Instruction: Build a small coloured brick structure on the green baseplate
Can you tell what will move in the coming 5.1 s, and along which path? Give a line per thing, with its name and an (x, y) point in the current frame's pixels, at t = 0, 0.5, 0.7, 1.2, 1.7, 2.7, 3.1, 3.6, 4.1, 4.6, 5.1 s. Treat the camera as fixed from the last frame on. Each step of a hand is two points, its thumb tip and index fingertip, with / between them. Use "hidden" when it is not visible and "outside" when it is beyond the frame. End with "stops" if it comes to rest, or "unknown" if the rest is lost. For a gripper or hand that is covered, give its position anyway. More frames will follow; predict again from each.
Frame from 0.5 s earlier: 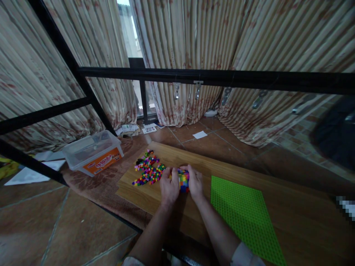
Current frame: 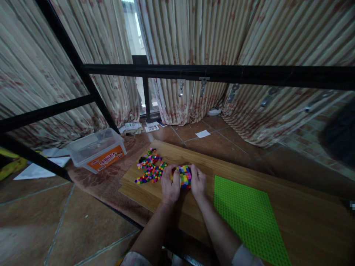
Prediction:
multicoloured brick structure: (183, 177) (182, 176) (182, 177) (182, 177) (184, 178) (179, 178) (179, 178) (176, 176) stops
small yellow-green brick chunk: hidden hidden hidden hidden hidden hidden hidden (187, 181) (189, 179) (201, 181) (201, 181)
left hand: (176, 171)/(178, 168) (180, 172)/(180, 169) (179, 172)/(180, 170) (178, 173)/(179, 170) (178, 173)/(179, 171) (174, 172)/(175, 170) (174, 172)/(174, 170) (171, 171)/(172, 169) (168, 167)/(168, 166) (171, 167)/(172, 165) (171, 167)/(172, 165)
right hand: (194, 165)/(185, 168) (186, 165)/(181, 169) (186, 166)/(181, 170) (187, 165)/(182, 169) (188, 166)/(183, 167) (184, 169)/(179, 168) (186, 168)/(179, 169) (189, 168)/(183, 169) (190, 168)/(185, 167) (180, 162)/(175, 166) (181, 162)/(176, 167)

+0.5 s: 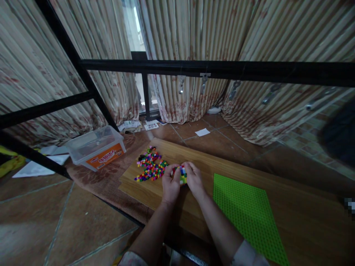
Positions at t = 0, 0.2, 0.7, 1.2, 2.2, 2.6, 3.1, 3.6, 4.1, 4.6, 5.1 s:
multicoloured brick structure: (181, 174) (182, 175) (182, 175) (183, 176) (178, 175) (179, 175) (176, 174) (173, 173) stops
small yellow-green brick chunk: hidden hidden hidden hidden hidden hidden (187, 179) (189, 177) (200, 179) stops
left hand: (179, 170)/(180, 167) (178, 170)/(179, 168) (177, 170)/(178, 168) (178, 171)/(179, 169) (173, 170)/(174, 168) (174, 170)/(174, 168) (171, 169)/(171, 167) (168, 165)/(168, 164) (171, 164)/(171, 163) (170, 165)/(171, 163) (166, 159)/(167, 159)
right hand: (186, 163)/(181, 167) (186, 164)/(181, 168) (187, 163)/(182, 167) (188, 164)/(183, 165) (183, 167)/(179, 166) (186, 166)/(179, 167) (189, 166)/(183, 167) (190, 166)/(184, 165) (179, 160)/(175, 164) (181, 160)/(176, 165) (177, 163)/(174, 156)

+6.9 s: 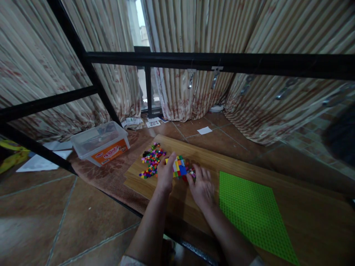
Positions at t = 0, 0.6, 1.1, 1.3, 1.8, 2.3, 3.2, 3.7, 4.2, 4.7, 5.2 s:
multicoloured brick structure: (179, 168) (183, 168) (187, 168) (186, 164) (192, 165) (195, 166) (187, 161) (194, 162) (199, 165) (194, 165) (198, 166)
right hand: (187, 174)/(192, 166) (195, 173)/(198, 163) (189, 156)/(186, 156) (193, 154)/(184, 159) (201, 155)/(189, 159) (208, 155)/(197, 156) (204, 162)/(202, 159) (209, 156)/(200, 157) (200, 160)/(201, 152) (203, 150)/(193, 157) (209, 154)/(196, 158)

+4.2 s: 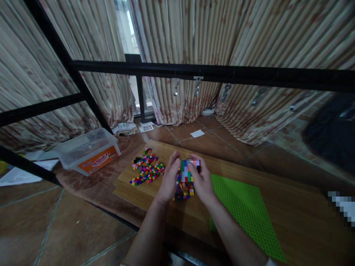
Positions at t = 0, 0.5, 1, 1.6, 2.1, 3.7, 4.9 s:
left hand: (179, 162)/(180, 153) (185, 161)/(189, 164) (185, 163)/(188, 163) (182, 164)/(185, 162) (173, 162)/(179, 161) (181, 157)/(186, 160) (183, 160)/(186, 161)
right hand: (189, 164)/(190, 156) (191, 155)/(183, 161) (198, 158)/(186, 163) (200, 158)/(187, 161) unknown

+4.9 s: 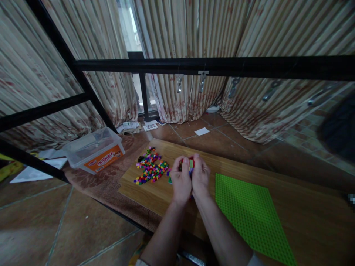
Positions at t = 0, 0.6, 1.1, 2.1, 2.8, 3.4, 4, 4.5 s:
left hand: (188, 159)/(190, 160) (181, 159)/(185, 165) (179, 161)/(181, 168) (181, 165)/(181, 162) (171, 158)/(176, 163) (167, 157)/(173, 161) (169, 158)/(172, 159) (175, 158)/(178, 157)
right hand: (197, 154)/(188, 162) (200, 156)/(190, 161) (187, 155)/(183, 166) (182, 156)/(183, 166) (183, 164)/(180, 160) (183, 157)/(179, 160) (185, 178)/(183, 164) (195, 168)/(193, 160)

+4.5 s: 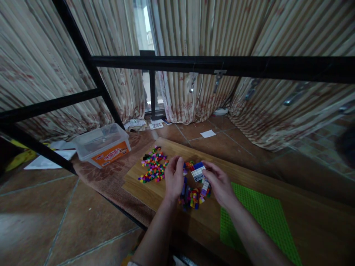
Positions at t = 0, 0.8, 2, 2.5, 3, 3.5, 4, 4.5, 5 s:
multicoloured brick structure: (199, 173) (189, 174) (201, 174) (202, 176) (203, 175) (201, 173) (207, 176) (204, 170) (199, 175)
left hand: (181, 159)/(184, 158) (183, 165)/(187, 160) (193, 162)/(197, 162) (194, 165)/(201, 168) (195, 163)/(201, 171) (192, 166)/(201, 167) (201, 164)/(206, 171) (195, 164)/(203, 170) (189, 166)/(196, 166)
right hand: (201, 171)/(200, 163) (197, 171)/(193, 168) (206, 165)/(201, 164) (207, 164)/(200, 166) (202, 166)/(199, 169) (207, 165)/(200, 166) (205, 164)/(202, 168) (201, 164)/(199, 166) (206, 166)/(202, 169)

